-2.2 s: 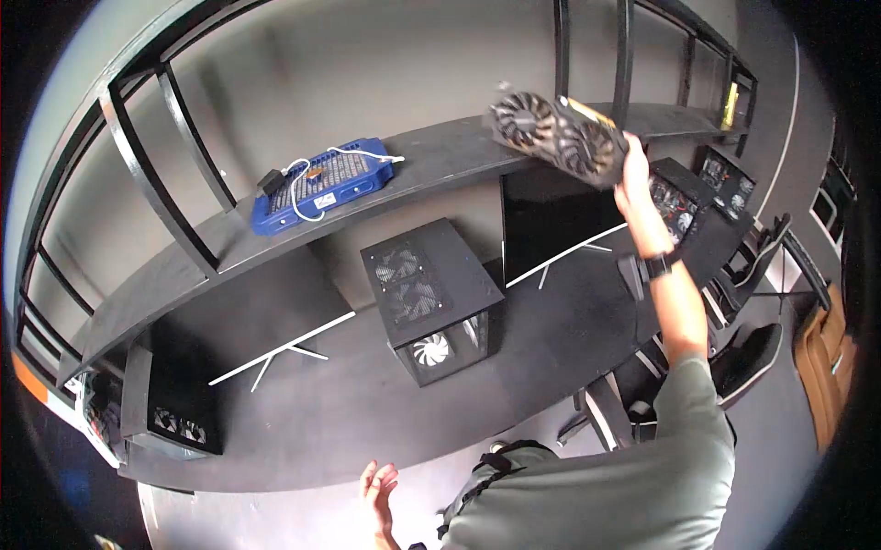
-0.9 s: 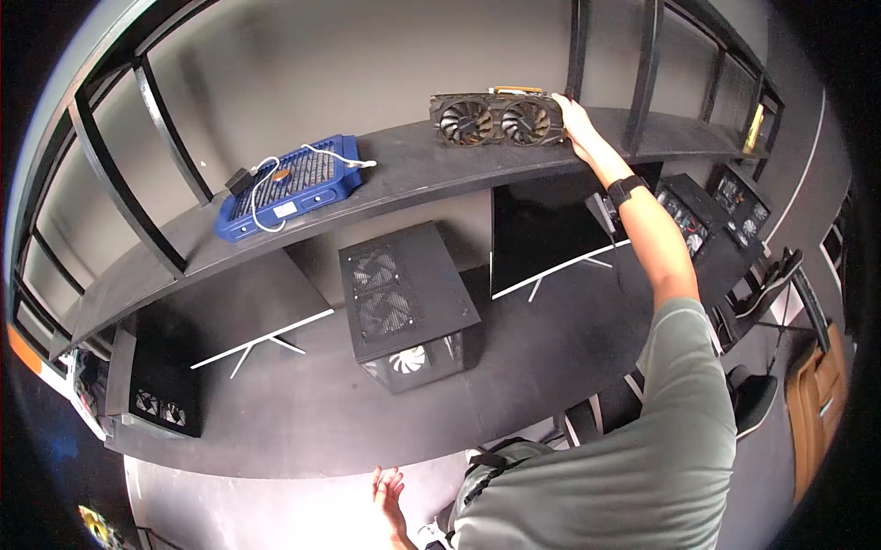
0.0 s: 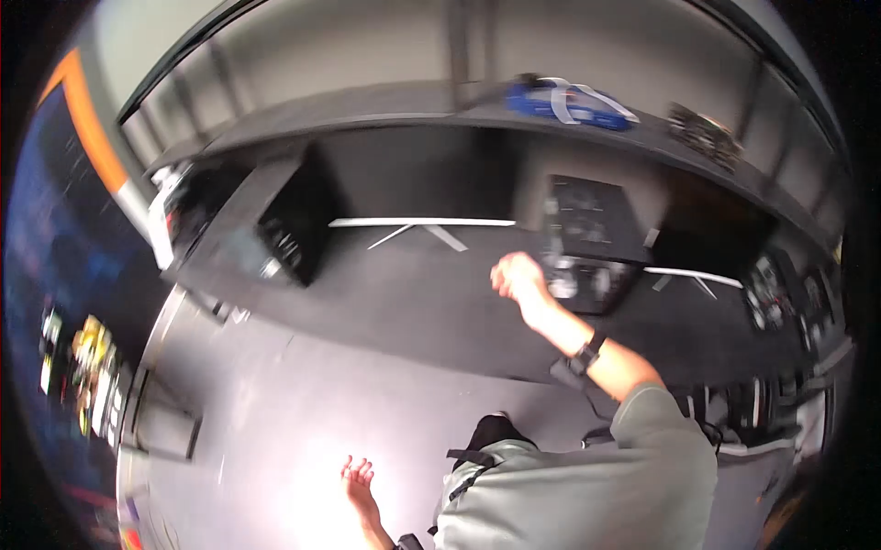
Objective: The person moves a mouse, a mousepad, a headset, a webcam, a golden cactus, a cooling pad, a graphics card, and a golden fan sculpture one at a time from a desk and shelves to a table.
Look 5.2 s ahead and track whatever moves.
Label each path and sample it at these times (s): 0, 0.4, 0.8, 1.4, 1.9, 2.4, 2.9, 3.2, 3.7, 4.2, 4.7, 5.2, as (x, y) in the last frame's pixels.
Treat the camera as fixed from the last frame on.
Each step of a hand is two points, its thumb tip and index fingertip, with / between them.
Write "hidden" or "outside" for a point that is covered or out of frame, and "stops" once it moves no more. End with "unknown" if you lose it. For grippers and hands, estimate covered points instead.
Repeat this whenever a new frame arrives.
left hand: (348, 470)/(350, 458) (298, 540)/(304, 542) (213, 533)/(219, 535) (168, 496)/(173, 499) (117, 451)/(119, 455) (115, 421)/(115, 422) (111, 378)/(111, 379) (106, 370)/(106, 370) (97, 379)/(97, 378) (96, 372)/(96, 369) (96, 361)/(96, 357) (102, 366)/(101, 362)
right hand: (510, 268)/(508, 270) (312, 399)/(311, 401) (208, 415)/(210, 419) (166, 400)/(169, 404) (142, 392)/(144, 395) (132, 356)/(133, 359) (129, 325)/(131, 327) (123, 316)/(125, 318) (104, 322)/(106, 325) (100, 341)/(102, 335) (100, 344)/(103, 342) (98, 322)/(99, 320)

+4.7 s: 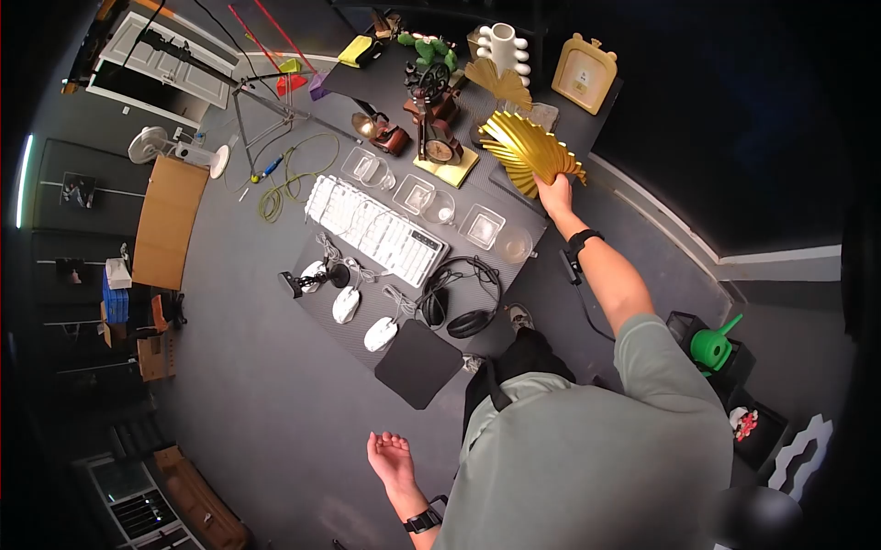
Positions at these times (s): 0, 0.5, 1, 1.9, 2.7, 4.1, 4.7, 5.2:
golden fan sculpture: (531, 154) (584, 200) (341, 427) (275, 549) outside outside outside outside
left hand: (372, 434)/(379, 441) (367, 451)/(373, 458) (337, 504)/(344, 503) outside outside outside outside outside
right hand: (534, 175)/(549, 176) (594, 217)/(604, 209) (363, 427)/(364, 411) (276, 540)/(281, 537) outside outside outside outside

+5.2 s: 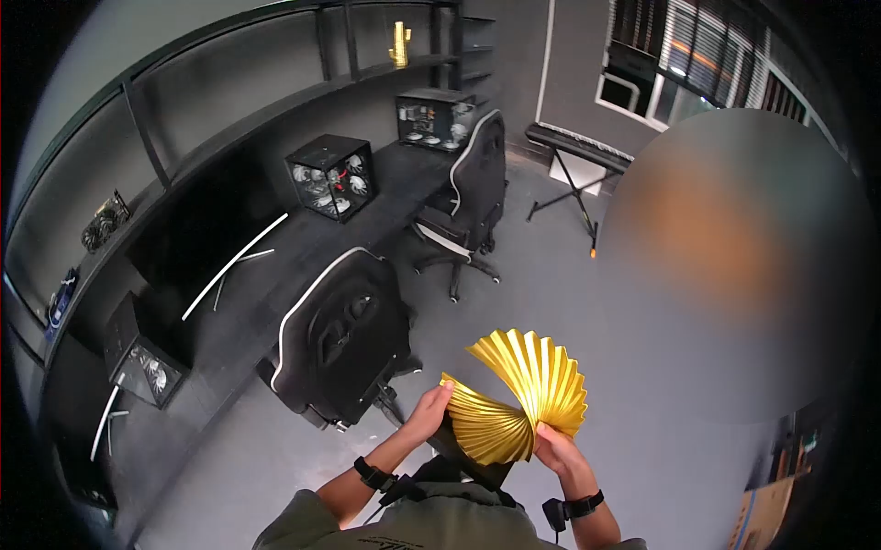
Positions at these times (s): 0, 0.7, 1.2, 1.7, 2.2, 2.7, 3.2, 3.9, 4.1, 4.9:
golden fan sculpture: (516, 400) (541, 224) (469, 150) (388, 129) (288, 80) (208, 104) (192, 119) (213, 106) (213, 106) hidden
left hand: (448, 383)/(462, 393) (500, 224)/(507, 233) (438, 169)/(442, 175) (376, 160)/(366, 160) (331, 201)/(328, 203) (363, 217)/(360, 224) (393, 208)/(392, 215) (437, 261)/(433, 267) (503, 303)/(498, 309) (542, 532)/(536, 535)
right hand: (540, 425)/(530, 408) (567, 246)/(554, 246) (485, 174)/(482, 170) (404, 152)/(391, 149) (298, 92)/(291, 89) (209, 109)/(207, 110) (197, 122)/(192, 124) (281, 147)/(268, 144) (380, 217)/(376, 225) (391, 491)/(390, 496)

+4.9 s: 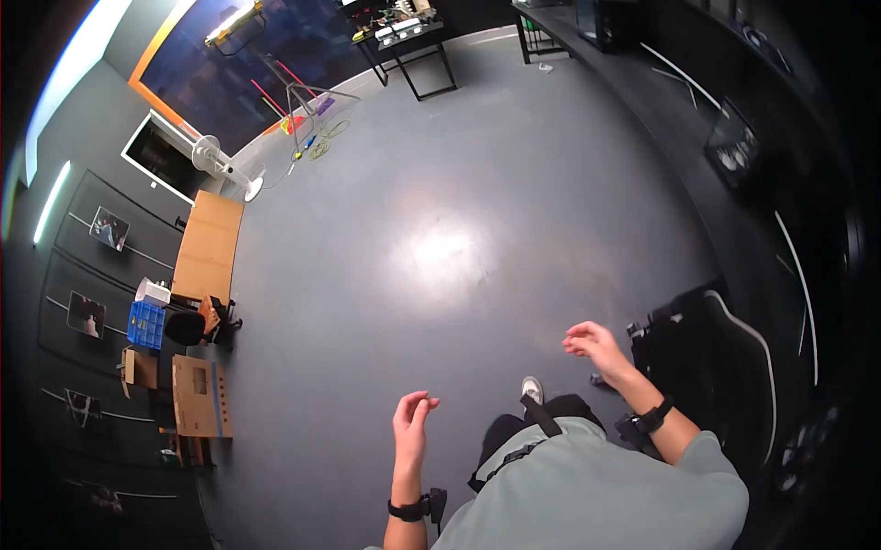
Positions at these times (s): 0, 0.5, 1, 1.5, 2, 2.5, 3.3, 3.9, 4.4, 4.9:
left hand: (425, 402)/(428, 395) (351, 270)/(354, 269) (356, 131)/(359, 132) (349, 108)/(352, 110) (350, 69)/(352, 71) (350, 56)/(352, 58) (335, 58)/(337, 60) (330, 49)/(332, 50) (334, 42)/(336, 43) (362, 21)/(363, 23)
right hand: (577, 338)/(572, 333) (445, 205)/(446, 206) (430, 124)/(431, 126) (405, 73)/(407, 76) (394, 51)/(395, 53) (395, 41)/(396, 43) (366, 37)/(366, 39) (358, 34)/(358, 36) (358, 27)/(358, 28) (370, 24)/(371, 25)

